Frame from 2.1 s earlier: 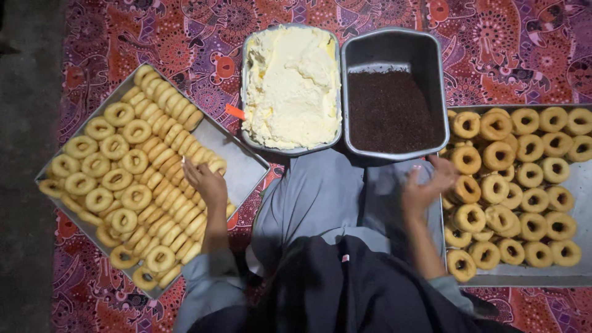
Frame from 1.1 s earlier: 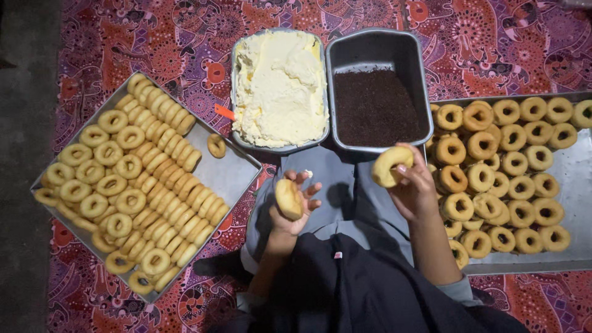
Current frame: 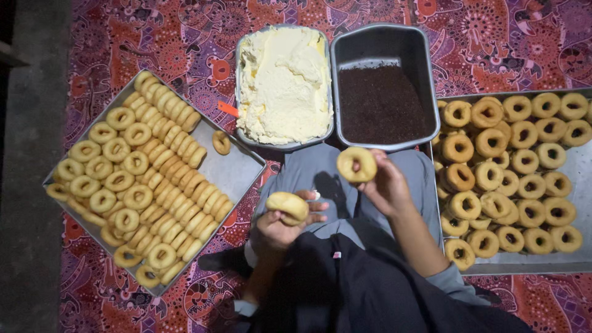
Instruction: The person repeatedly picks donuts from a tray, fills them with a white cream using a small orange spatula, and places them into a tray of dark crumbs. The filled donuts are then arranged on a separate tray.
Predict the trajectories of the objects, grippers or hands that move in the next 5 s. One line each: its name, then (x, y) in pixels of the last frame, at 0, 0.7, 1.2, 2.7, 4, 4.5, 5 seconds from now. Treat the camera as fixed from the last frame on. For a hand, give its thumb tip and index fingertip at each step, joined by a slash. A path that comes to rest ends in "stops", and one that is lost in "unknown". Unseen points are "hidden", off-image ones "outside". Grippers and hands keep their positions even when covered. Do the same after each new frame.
ring donut: (287, 207) (292, 202) (285, 194) (301, 157) (409, 124) (474, 240) hidden
ring donut: (356, 165) (358, 175) (346, 167) (305, 129) (431, 119) (490, 235) (462, 237)
left hand: (278, 213)/(309, 194) (281, 207)/(310, 192) (274, 196)/(293, 191) (290, 156)/(300, 147) (377, 121)/(380, 117) (324, 171)/(323, 152) (221, 153)/(213, 147)
right hand: (377, 157)/(364, 155) (379, 169)/(357, 159) (367, 172)/(356, 154) (310, 156)/(306, 145) (426, 130)/(433, 122) (484, 244)/(505, 248) (483, 234)/(510, 236)

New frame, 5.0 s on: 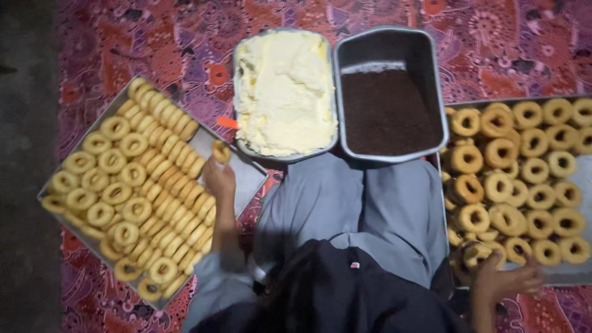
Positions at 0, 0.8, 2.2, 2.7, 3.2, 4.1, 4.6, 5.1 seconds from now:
ring donut: (220, 152) (243, 177) (277, 174) (277, 141) (275, 167) (412, 119) (401, 114) (544, 227)
ring donut: hidden hidden (274, 181) (272, 172) (277, 177) (379, 133) (391, 123) (523, 226)
left hand: (227, 162)/(218, 156) (243, 180)/(237, 178) (261, 177)/(275, 162) (255, 175)/(268, 164) (265, 171)/(279, 160) (382, 133)/(379, 132) (379, 122)/(387, 112) (281, 176)/(282, 172)
right hand: (498, 252)/(528, 257) (372, 183)/(381, 167) (282, 168)/(282, 159) (280, 156)/(278, 140) (288, 173)/(281, 163) (424, 122)/(419, 117) (412, 115)/(428, 96) (541, 237)/(543, 235)

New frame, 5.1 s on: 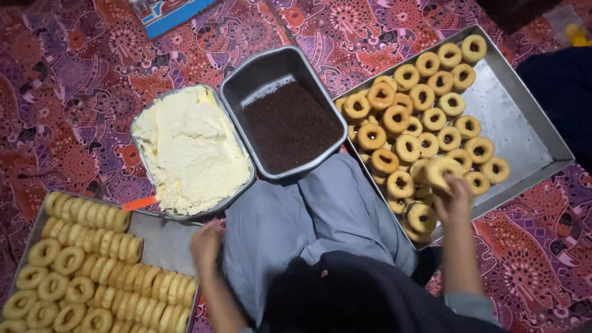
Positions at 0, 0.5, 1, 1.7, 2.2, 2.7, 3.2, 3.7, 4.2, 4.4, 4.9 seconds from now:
metal tray of plain donuts: (100, 277) (92, 290) (91, 314) (98, 319) stops
orange spatula: (140, 203) (140, 203) (140, 203) (140, 203) (140, 203) (140, 203) (137, 205) (185, 149) (225, 103) (236, 121) (247, 151)
ring donut: (445, 172) (438, 199) (437, 209) (437, 209) (437, 209) (437, 209) hidden hidden hidden hidden hidden
ring donut: (435, 177) (437, 204) hidden hidden hidden hidden hidden hidden hidden hidden hidden
ring donut: hidden hidden hidden hidden (219, 257) (207, 246) (212, 240) (246, 227) (240, 233) stops
ring donut: hidden hidden hidden hidden (219, 249) (213, 228) (204, 233) (245, 220) (242, 229) stops
left hand: (216, 227)/(217, 222) (171, 207)/(161, 208) (204, 272)/(193, 264) (138, 285)/(135, 303) (230, 257)/(203, 262) (190, 251)/(197, 233) (197, 242)/(202, 227) (238, 224)/(244, 209) (232, 233)/(244, 218) stops
right hand: (450, 180)/(452, 177) (442, 194)/(447, 191) (459, 186)/(474, 182) (388, 167)/(393, 160) (229, 255)/(230, 253) (225, 224)/(217, 213) (146, 237)/(137, 228) (165, 191)/(169, 184) (220, 108)/(221, 104) (229, 123)/(231, 119) (241, 155)/(244, 152)

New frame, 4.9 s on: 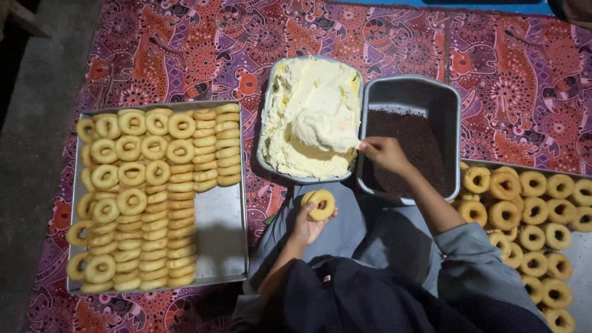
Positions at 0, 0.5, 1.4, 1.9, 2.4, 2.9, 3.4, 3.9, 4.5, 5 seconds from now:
orange spatula: (361, 145) (356, 160) (353, 163) (342, 167) (302, 147) (258, 126) stops
ring donut: (314, 205) (314, 203) (316, 208) (312, 217) (281, 197) (292, 181) (292, 180) (297, 179) (380, 170) (401, 158)
ring donut: (320, 204) (319, 202) (322, 212) (317, 221) (284, 194) (300, 172) (322, 137) (302, 161) (414, 168) (412, 151)
left hand: (312, 203)/(325, 195) (311, 203)/(324, 196) (310, 208)/(330, 202) (300, 217)/(326, 209) (272, 194)/(281, 184) (285, 178)/(280, 173) (276, 178)/(290, 166) (278, 176)/(293, 165) (378, 174)/(375, 170) (385, 157)/(395, 154)
right hand: (363, 146)/(363, 145) (365, 173)/(356, 164) (356, 179)/(352, 171) (341, 173)/(336, 164) (244, 123)/(237, 104) (306, 171)/(308, 161) (315, 161)/(313, 154) (314, 171)/(312, 162) (408, 168)/(412, 165) (418, 167)/(424, 156)

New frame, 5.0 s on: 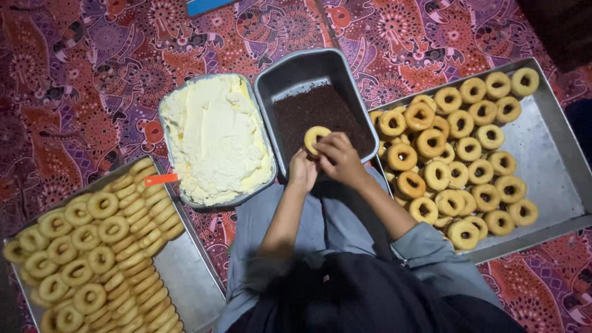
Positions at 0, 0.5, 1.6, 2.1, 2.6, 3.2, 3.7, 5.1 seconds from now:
ring donut: (314, 148) (433, 145) hidden hidden hidden hidden hidden hidden
ring donut: (318, 140) (440, 141) (437, 121) stops
ring donut: hidden hidden (169, 248) (221, 247) (218, 222) (220, 217) (298, 160) (515, 128)
ring donut: hidden hidden (174, 242) (220, 216) (203, 208) (217, 177) (324, 155) (516, 122)
left hand: (306, 149)/(315, 143) (287, 163)/(285, 153) (174, 244)/(165, 244) (198, 238)/(209, 233) (197, 226)/(211, 210) (202, 225)/(212, 208) (298, 167)/(295, 166) (188, 254)/(186, 252)
right hand: (327, 154)/(325, 144) (448, 142)/(444, 143) (259, 191)/(260, 181) (222, 220)/(224, 209) (213, 217)/(205, 208) (222, 200)/(212, 194) (323, 159)/(324, 152) (520, 108)/(518, 118)

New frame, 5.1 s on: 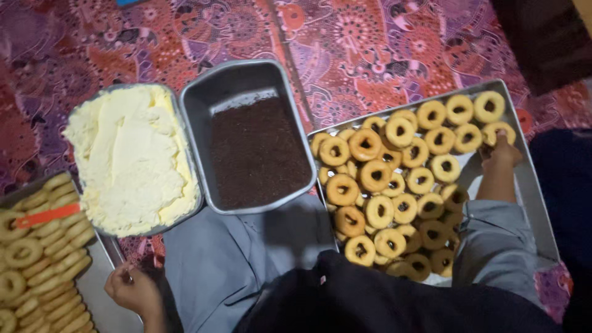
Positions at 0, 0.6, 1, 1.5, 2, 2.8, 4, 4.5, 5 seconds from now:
ring donut: hidden hidden (95, 251) (142, 258) (150, 247) (158, 230) (278, 154) (481, 172) hidden
ring donut: hidden hidden (100, 242) (146, 261) (116, 260) (151, 237) (283, 145) (487, 166) (470, 160)
left hand: (131, 268)/(130, 266) (102, 247)/(68, 257) (111, 246)/(90, 257) (127, 273)/(134, 257) (123, 246)/(146, 225) (139, 236)/(154, 219) (268, 144)/(280, 135) (226, 190)/(206, 168) (112, 274)/(82, 273)
right hand: (504, 120)/(501, 130) (412, 125)/(413, 122) (159, 247)/(154, 241) (160, 273)/(155, 263) (132, 263)/(117, 254) (170, 248)/(153, 242) (284, 150)/(299, 130) (491, 162)/(491, 164) (486, 150)/(520, 161)

